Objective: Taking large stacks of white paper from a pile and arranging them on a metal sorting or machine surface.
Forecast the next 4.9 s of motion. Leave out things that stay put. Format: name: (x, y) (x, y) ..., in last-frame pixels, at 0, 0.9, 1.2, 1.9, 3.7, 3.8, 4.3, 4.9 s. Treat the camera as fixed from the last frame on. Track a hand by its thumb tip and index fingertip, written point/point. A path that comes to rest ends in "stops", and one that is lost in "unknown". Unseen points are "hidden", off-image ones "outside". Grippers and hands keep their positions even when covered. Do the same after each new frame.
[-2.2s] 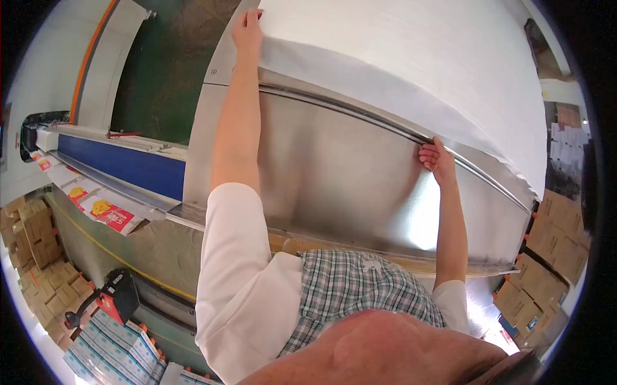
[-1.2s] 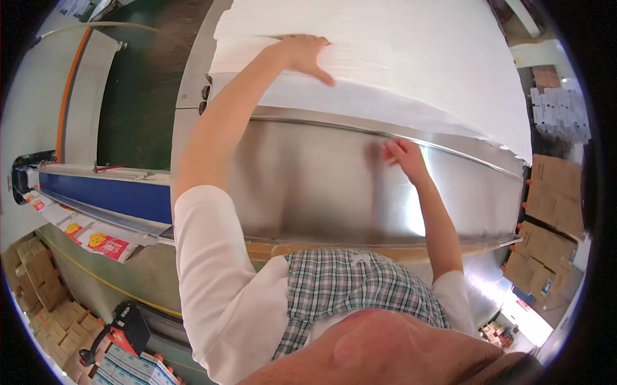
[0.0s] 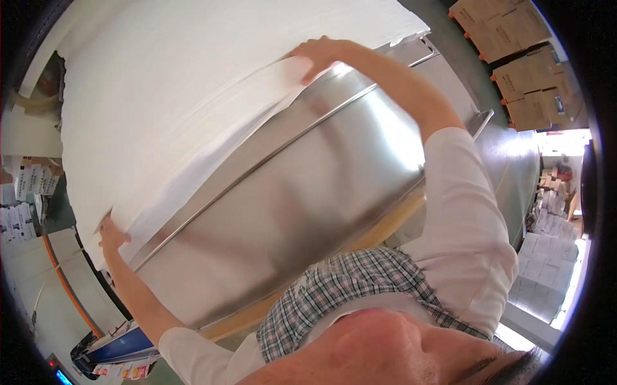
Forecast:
long stack of white paper: (227, 120) (242, 108) (243, 107) (249, 117) (313, 220) (313, 218) (291, 193) (259, 186)
left hand: (128, 241)/(108, 213) (123, 251)/(107, 224) (119, 252)/(104, 225) (115, 249)/(102, 222) (165, 326)/(152, 311) (162, 325)/(150, 309) (146, 283)/(146, 272) (235, 251)/(224, 243)
right hand: (308, 85)/(290, 58) (386, 44)/(374, 24) (385, 46)/(373, 22) (391, 46)/(378, 23) (455, 113)/(442, 96) (456, 112)/(441, 95) (434, 74)/(418, 69) (286, 166)/(272, 164)

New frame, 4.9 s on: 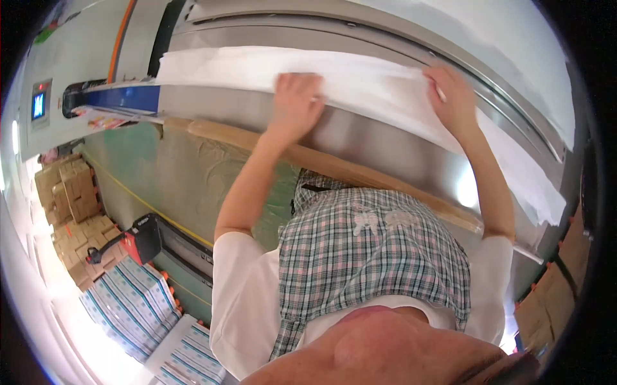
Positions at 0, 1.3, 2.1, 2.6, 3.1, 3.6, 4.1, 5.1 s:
long stack of white paper: (371, 89) (264, 83) (310, 86) (356, 89) (410, 100) (424, 101) (420, 100) (420, 96)
left hand: (316, 97)/(315, 82) (210, 54)/(199, 71) (206, 56)/(206, 60) (199, 69)/(195, 68) (206, 68)/(199, 66) (232, 65)/(223, 62) stops
right hand: (431, 88)/(426, 73) (400, 117)/(396, 111) (395, 118)/(394, 103) (470, 134)/(474, 122) (544, 169)/(549, 165) (541, 177)/(540, 174) (544, 162)/(547, 161) (554, 166)/(559, 156)

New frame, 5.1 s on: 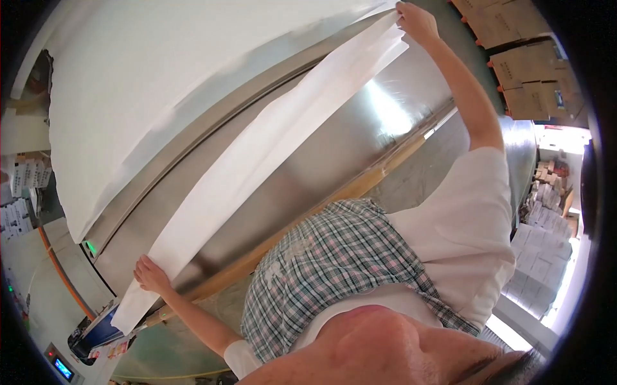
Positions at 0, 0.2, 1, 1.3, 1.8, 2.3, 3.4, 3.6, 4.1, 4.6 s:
long stack of white paper: (246, 161) (249, 160) (252, 160) (254, 160) (260, 199) (261, 258) (155, 288) (136, 306) (68, 335) (68, 335)
long stack of white paper: hidden hidden hidden hidden hidden hidden hidden hidden (119, 158) (111, 174)
left hand: (145, 257)/(140, 259) (144, 255)/(139, 256) (144, 257)/(139, 259) (144, 258)/(140, 260) (139, 286)/(132, 285) (152, 274)/(149, 269) (177, 276)/(160, 273) (179, 279)/(164, 274) (95, 260)/(98, 255) (82, 245)/(83, 239)
right hand: (404, 34)/(399, 21) (412, 44)/(412, 40) (392, 26)/(386, 22) (387, 26)/(386, 26) (369, 69)/(364, 68) (321, 170)/(291, 153) (217, 230)/(224, 216) (185, 256)/(192, 243) (167, 192)/(169, 193) (108, 204)/(108, 194)

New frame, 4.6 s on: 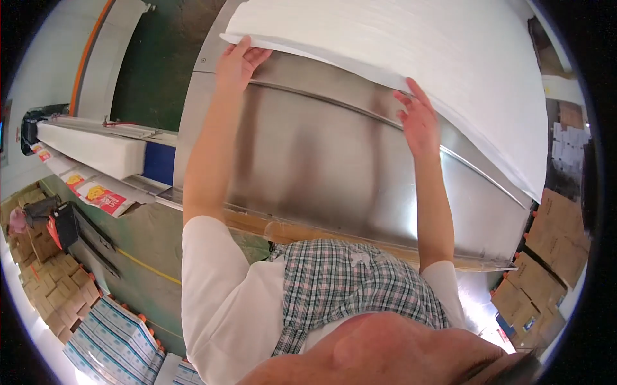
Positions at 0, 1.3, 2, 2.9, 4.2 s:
long stack of white paper: (415, 75) (396, 79) (393, 84) (449, 104) (451, 138)
long steel backstop plate: (390, 106) (386, 125) (464, 139) stops
left hand: (244, 39)/(249, 35) (233, 10)/(240, 15) (329, 72)/(334, 35) (297, 63)/(308, 20) (243, 34)/outside
right hand: (416, 99)/(407, 84) (452, 154)/(440, 159) (349, 50)/(344, 43) (496, 152)/(502, 130) (542, 211)/(549, 204)

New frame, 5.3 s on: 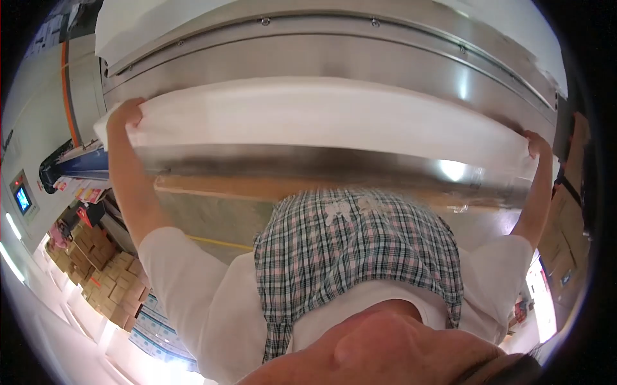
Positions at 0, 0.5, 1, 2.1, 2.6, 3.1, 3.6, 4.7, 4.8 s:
long stack of white paper: (337, 114) (308, 99) (320, 96) (329, 98) (328, 104) (324, 105) (312, 101) (160, 137) (140, 141)
left hand: (134, 127)/(143, 106) (148, 122)/(148, 109) (186, 84)/(182, 79) (138, 127)/(136, 123) (138, 127)/(135, 125) (138, 128)/(136, 124) (138, 128)/(136, 127) (159, 148)/(150, 143) (160, 146)/(152, 139)
right hand: (533, 156)/(526, 138) (536, 143)/(542, 134) (493, 122)/(501, 118) (517, 151)/(516, 150) (526, 158)/(523, 161) (535, 159)/(537, 156) (512, 125)/(518, 118) (279, 127)/(284, 113) (230, 127)/(240, 118)

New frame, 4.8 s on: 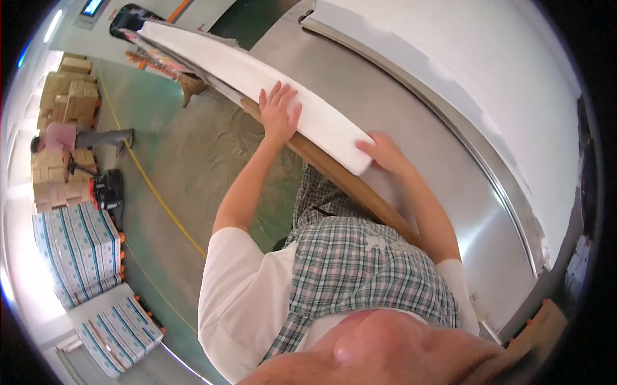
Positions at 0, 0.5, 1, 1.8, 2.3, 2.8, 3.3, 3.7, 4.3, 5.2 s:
long stack of white paper: (255, 82) outside outside outside outside outside hidden hidden hidden hidden
long stack of white paper: hidden (443, 66) (443, 66) (434, 67) (451, 84) (444, 87) (455, 101) (464, 119) (477, 127) (402, 208)
long steel backstop plate: (458, 116) (458, 116) (430, 123) (425, 128) (431, 125) stops
left hand: (296, 103)/(296, 92) (300, 63)/(301, 56) outside outside (381, 44)/(390, 22) (377, 43)/(390, 22) (344, 33)/(361, 11) (318, 26)/(339, 8) (318, 8)/outside (269, 90)/(277, 73)
right hand: (358, 147)/(361, 148) (442, 149)/(438, 148) (491, 165)/(477, 169) (483, 157)/(470, 169) (432, 74)/(431, 78) (451, 58)/(455, 69) (497, 140)/(505, 129) (530, 232)/(538, 207) (544, 235)/(554, 229) (496, 306)/(507, 296)

